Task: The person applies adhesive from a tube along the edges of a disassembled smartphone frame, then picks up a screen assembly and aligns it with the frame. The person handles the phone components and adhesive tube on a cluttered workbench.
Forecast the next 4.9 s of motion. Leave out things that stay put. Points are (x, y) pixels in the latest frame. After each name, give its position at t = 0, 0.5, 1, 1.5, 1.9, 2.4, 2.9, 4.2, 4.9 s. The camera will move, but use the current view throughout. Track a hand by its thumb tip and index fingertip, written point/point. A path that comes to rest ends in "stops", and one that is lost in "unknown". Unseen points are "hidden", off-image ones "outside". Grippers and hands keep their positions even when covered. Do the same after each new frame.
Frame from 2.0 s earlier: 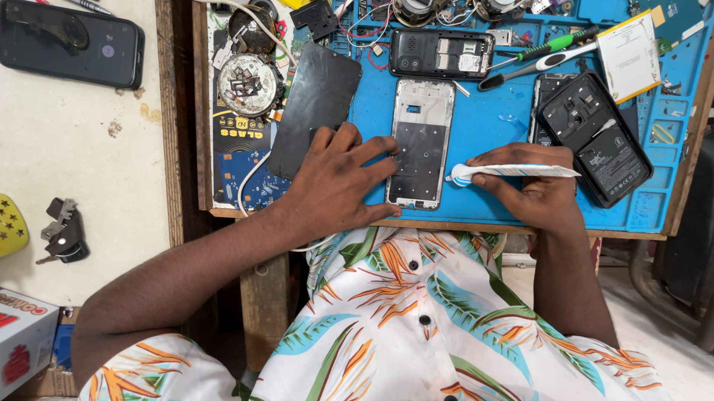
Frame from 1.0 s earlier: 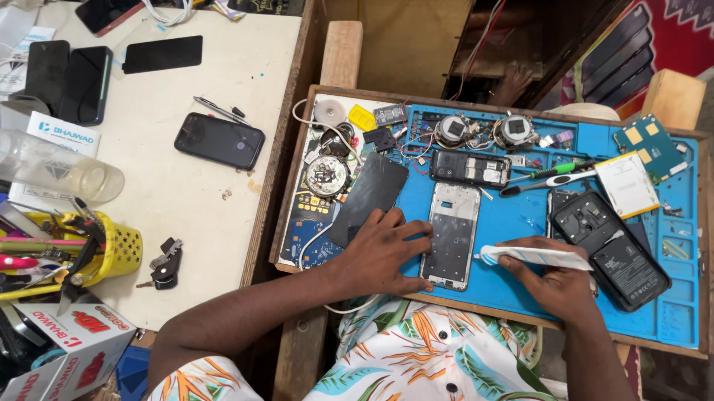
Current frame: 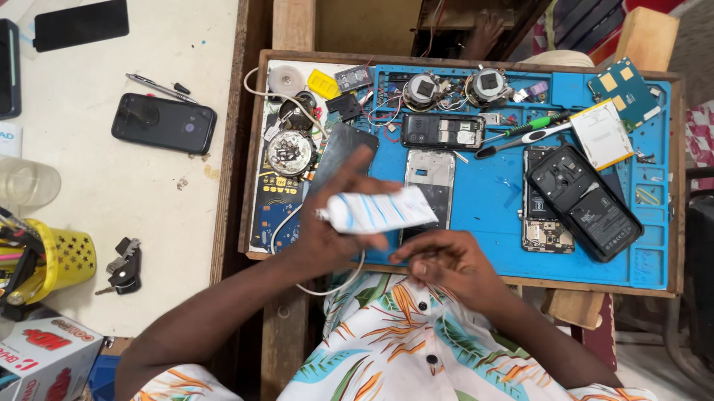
white and blue T-7000 adhesive tube: (379, 211) (331, 176) (26, 158) outside outside outside (227, 107) (314, 159) (325, 159)
small black tube cap: (182, 88) (182, 88) (182, 88) (182, 88) (182, 88) hidden hidden hidden (395, 139)
left hand: (386, 243)/(367, 155) (328, 162)/(315, 109) outside outside outside outside (259, 114)/(243, 64) (343, 170)/(326, 125) (353, 175)/(341, 130)
right hand: (421, 265)/(407, 256) (507, 183)/(513, 161) (434, 181)/(429, 156) (368, 181)/(360, 164) (328, 162)/(325, 148) (152, 87)/(147, 81) outside (396, 108)/(391, 91) (395, 149)/(391, 136)

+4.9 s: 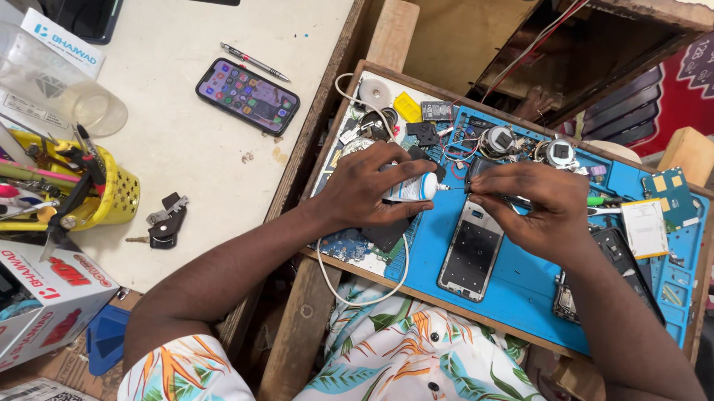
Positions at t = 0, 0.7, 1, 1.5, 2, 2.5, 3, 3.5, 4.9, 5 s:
white and blue T-7000 adhesive tube: (407, 188) (407, 195) (405, 201) (411, 193) (414, 205) (420, 216) (422, 227) (423, 227) (424, 221) (422, 217)
small black tube cap: (467, 188) (464, 195) (448, 200) (453, 191) (454, 207) (455, 220) (455, 230) (453, 229) (443, 224) (447, 219)
left hand: (428, 210)/(433, 167) (427, 216)/(435, 175) (428, 222)/(432, 180) (431, 220)/(439, 176) (429, 228)/(445, 191) (432, 238)/(449, 203) (433, 249)/(452, 214) (432, 250)/(453, 211) (426, 237)/(445, 220) (426, 233)/(444, 213)
right hand: (478, 197)/(481, 186) (473, 209)/(464, 204) (455, 208)/(462, 199) (459, 213)/(463, 198) (458, 221)/(467, 210) (461, 235)/(475, 222) (454, 245)/(466, 228) (452, 239)/(464, 232) (440, 234)/(460, 237) (442, 245)/(457, 227)

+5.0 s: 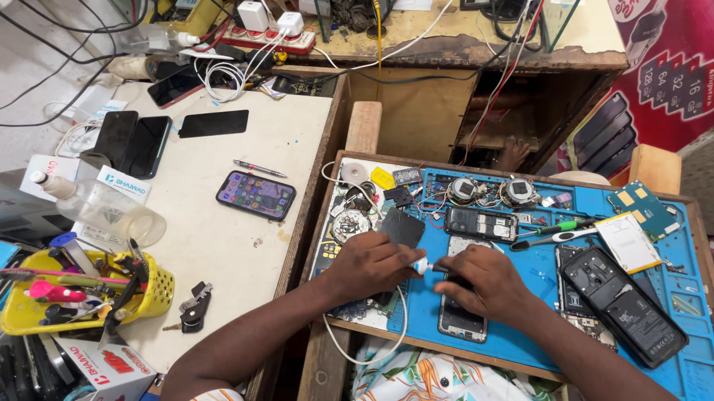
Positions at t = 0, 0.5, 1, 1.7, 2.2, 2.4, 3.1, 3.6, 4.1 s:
white and blue T-7000 adhesive tube: (408, 264) (416, 266) (417, 269) (414, 259) (417, 261) (416, 258) (419, 275) (418, 271) (415, 266)
left hand: (416, 279)/(424, 256) (414, 272)/(426, 258) (416, 272)/(427, 261) (418, 271)/(425, 257) (417, 269)/(425, 257) (411, 265)/(425, 250) (414, 275)/(430, 264) stops
right hand: (437, 290)/(447, 271) (433, 276)/(443, 272) (430, 272)/(447, 277) (439, 283)/(446, 269) (434, 277)/(449, 273) (436, 277)/(451, 275) (430, 280)/(443, 279) (428, 274)/(441, 273) (431, 281)/(435, 265)

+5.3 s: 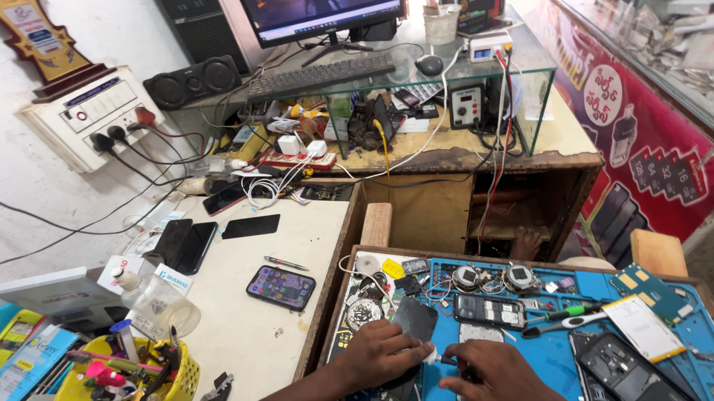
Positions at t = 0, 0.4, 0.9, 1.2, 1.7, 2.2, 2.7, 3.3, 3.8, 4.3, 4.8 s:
white and blue T-7000 adhesive tube: (422, 354) (417, 354) (419, 356) (418, 347) (388, 327) (360, 309) (333, 291) (280, 317) (245, 335) stops
small black tube cap: (447, 360) (443, 358) hidden hidden hidden hidden hidden hidden (243, 305) stops
black screen assembly with flex cable: (414, 325) (414, 325) (414, 325) (414, 325) (414, 325) (414, 325) (414, 325) (414, 325) (376, 302) (379, 296) (417, 304)
left hand: (416, 361)/(430, 352) (411, 359)/(424, 351) (409, 358)/(422, 351) (406, 350)/(415, 343) (406, 345)/(410, 340) (401, 338)/(398, 334) (337, 300)/(332, 279) (245, 313)/(241, 295) (406, 390)/(394, 317) (393, 373)/(388, 308) (410, 353)/(442, 337)
right hand: (452, 376)/(462, 366) (449, 375)/(450, 357) (442, 363)/(452, 359) (451, 354)/(451, 351) (450, 353)/(451, 349) (452, 349)/(455, 344) (493, 364)/(497, 358) outside/(550, 397) (501, 392)/(496, 376) (490, 382)/(491, 372) (483, 387)/(479, 363)

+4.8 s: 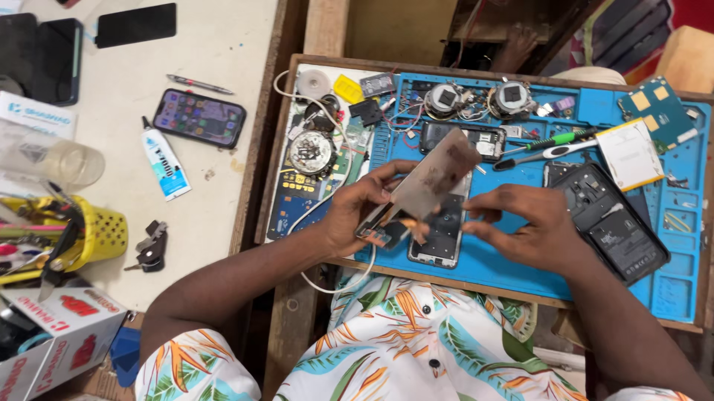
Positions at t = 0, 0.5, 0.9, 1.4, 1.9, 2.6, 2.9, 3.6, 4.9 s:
black screen assembly with flex cable: (424, 187) (458, 193) (433, 203) (427, 244) (431, 257) (505, 217) (562, 205) (575, 206) (488, 216)
silver and black smartphone frame: (441, 223) (441, 223) (441, 223) (441, 223) (441, 223) (441, 223) (441, 223) (439, 225) (432, 178)
left hand: (384, 196)/(426, 171) (437, 232)/(425, 155) (441, 229)/(444, 154) (413, 276)/(459, 183) (421, 270)/(459, 167) (425, 192)/(433, 149) (417, 203)/(439, 153) (433, 206)/(443, 164) (412, 161)/(419, 135)
right hand: (466, 229)/(468, 204) (455, 225)/(456, 207) (486, 203)/(500, 190) (469, 272)/(459, 208) (458, 286)/(445, 213) (497, 267)/(503, 178) (534, 269)/(517, 158) (543, 247)/(527, 155) (467, 258)/(486, 169)

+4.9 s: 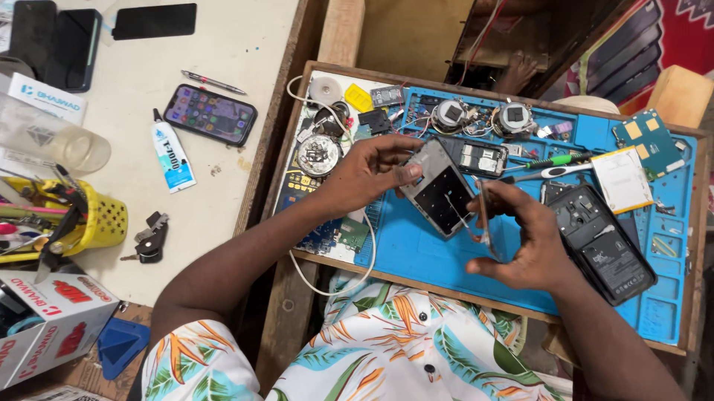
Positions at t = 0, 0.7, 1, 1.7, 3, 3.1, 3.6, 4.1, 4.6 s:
black screen assembly with flex cable: (490, 225) (482, 221) (488, 219) (489, 218) (481, 208) (480, 207) (474, 212) (471, 213) (476, 206)
silver and black smartphone frame: (437, 188) (433, 197) (424, 199) (412, 201) (435, 227) (436, 226) (437, 226) (434, 225) (439, 211)
left hand: (417, 172)/(424, 149) (438, 207)/(450, 179) (437, 207)/(449, 178) (433, 204)/(447, 177) (429, 209)/(446, 200) (431, 208)/(446, 201) (432, 198)/(447, 196) (432, 195)/(445, 196) (398, 159)/(407, 166)
right hand: (465, 268)/(487, 183) (452, 261)/(479, 180) (450, 251)/(488, 177) (457, 239)/(497, 178) (447, 247)/(485, 169) (445, 250)/(483, 169) (442, 252)/(477, 170) (442, 251)/(473, 172) (450, 239)/(483, 168)

